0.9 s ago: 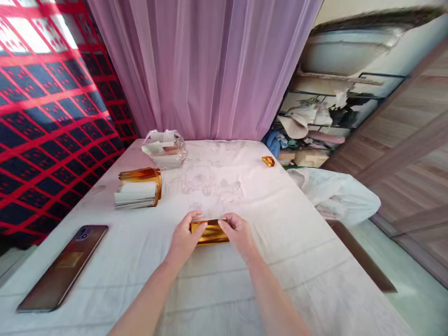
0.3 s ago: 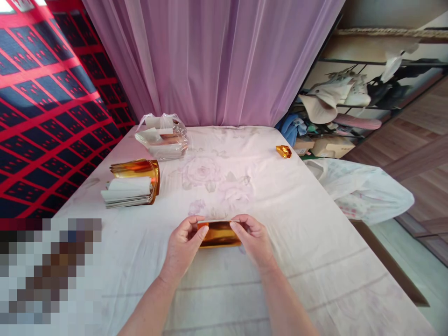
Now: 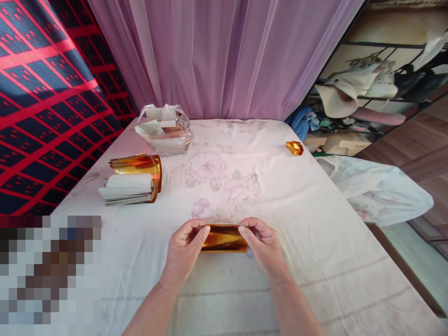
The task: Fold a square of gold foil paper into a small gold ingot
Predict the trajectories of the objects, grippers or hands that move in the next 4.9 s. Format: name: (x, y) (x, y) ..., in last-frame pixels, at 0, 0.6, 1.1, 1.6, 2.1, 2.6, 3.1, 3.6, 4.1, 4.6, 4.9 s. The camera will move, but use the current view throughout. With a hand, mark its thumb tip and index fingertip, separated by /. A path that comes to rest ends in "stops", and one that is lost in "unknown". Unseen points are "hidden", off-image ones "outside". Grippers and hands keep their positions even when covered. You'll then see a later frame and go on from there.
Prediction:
left hand: (210, 228)/(207, 228) (208, 228)/(205, 227) (208, 228)/(205, 228) (208, 227)/(205, 229) (204, 225)/(203, 228) (202, 225)/(202, 230) (201, 225)/(201, 229) (200, 224)/(203, 227) (205, 231)/(205, 227) stops
right hand: (240, 226)/(239, 230) (241, 227)/(239, 230) (242, 226)/(240, 230) (240, 225)/(238, 230) (238, 223)/(235, 229) (236, 222)/(234, 228) (235, 222)/(235, 228) (236, 224)/(234, 226) (236, 226)/(229, 227) (231, 233)/(230, 230) (231, 237)/(229, 229)

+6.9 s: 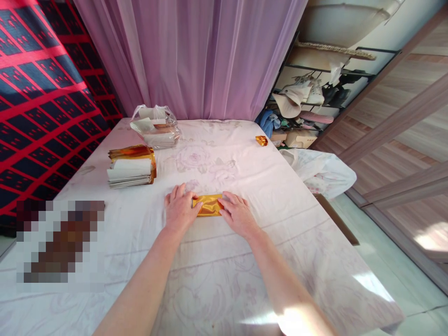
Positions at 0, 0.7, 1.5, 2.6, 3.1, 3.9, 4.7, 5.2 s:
left hand: (199, 203)/(197, 199) (215, 211)/(197, 199) (204, 214)/(196, 200) (197, 214)/(196, 200) (191, 214)/(197, 201) (196, 215)/(197, 202) stops
right hand: (221, 210)/(216, 201) (222, 209)/(216, 201) (222, 209)/(216, 200) (215, 214)/(211, 215) (215, 213)/(211, 215) (208, 215)/(212, 214) (215, 214)/(212, 215) (222, 213)/(214, 216)

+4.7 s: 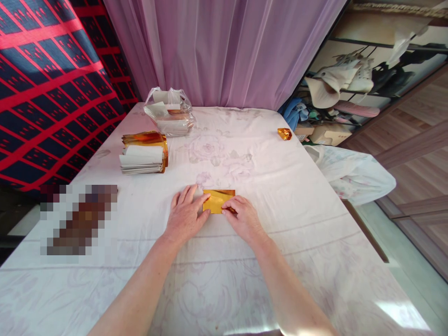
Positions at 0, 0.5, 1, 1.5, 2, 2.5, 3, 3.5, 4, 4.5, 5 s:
left hand: (205, 209)/(207, 196) (205, 209)/(207, 196) (205, 209)/(208, 196) (211, 208)/(207, 196) (208, 209)/(208, 195) (202, 209)/(207, 196) (205, 207)/(207, 196) (208, 209)/(206, 196) (208, 210)/(206, 196) (208, 210)/(206, 196) (218, 208)/(208, 197)
right hand: (225, 210)/(222, 210) (233, 210)/(224, 212) (239, 213)/(224, 214) (231, 209)/(224, 210) (231, 210)/(223, 211) (231, 210)/(224, 211) (223, 208)/(223, 208) (221, 210)/(222, 208) (230, 211)/(228, 210) (238, 211)/(232, 211) (239, 210)/(231, 210)

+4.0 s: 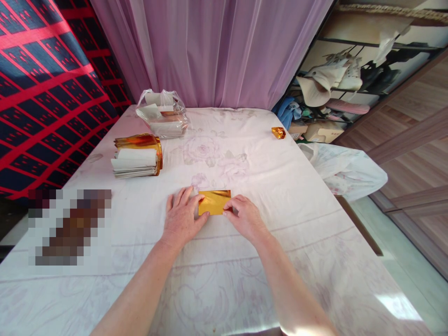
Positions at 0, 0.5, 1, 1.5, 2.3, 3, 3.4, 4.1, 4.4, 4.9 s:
left hand: (204, 211)/(202, 198) (204, 211)/(202, 198) (214, 209)/(204, 198) (202, 209)/(202, 198) (210, 215)/(212, 212) (210, 209)/(208, 211) (209, 209)/(204, 210) (204, 203)/(199, 209) (203, 203)/(200, 204) (219, 219)/(224, 212)
right hand: (227, 212)/(224, 211) (235, 211)/(228, 212) (235, 211)/(228, 211) (234, 210)/(227, 211) (232, 213)/(226, 209) (231, 212)/(226, 209) (232, 207)/(228, 209) (232, 204)/(232, 209) stops

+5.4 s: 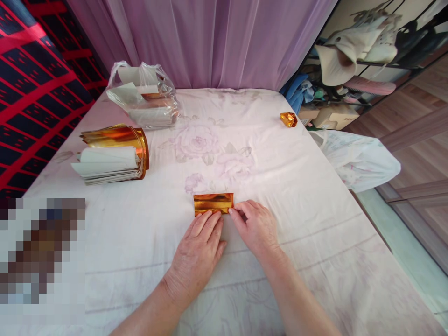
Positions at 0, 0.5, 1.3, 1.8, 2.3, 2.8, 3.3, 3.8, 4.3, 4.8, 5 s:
left hand: (223, 240)/(225, 220) (207, 223)/(206, 205) (199, 215)/(197, 219) stops

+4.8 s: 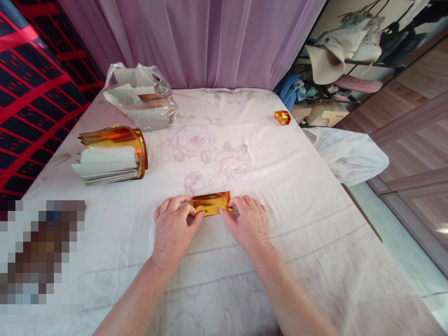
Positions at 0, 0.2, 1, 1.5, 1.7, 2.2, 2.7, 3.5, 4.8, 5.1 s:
left hand: (197, 212)/(195, 219) (197, 212)/(195, 219) (199, 211)/(194, 219) (199, 212)/(194, 219) (198, 211)/(194, 215) (194, 211)/(192, 210) (191, 211)/(193, 212) (200, 228)/(205, 214) (216, 233)/(217, 216) (216, 233)/(217, 215)
right hand: (224, 208)/(230, 208) (229, 208)/(230, 209) (235, 207)/(226, 206) (221, 206)/(216, 206) (220, 207)/(217, 207) (211, 211)/(215, 207) (222, 210)/(217, 208) (224, 209)/(217, 207) (228, 200)/(220, 189) (222, 202)/(223, 187)

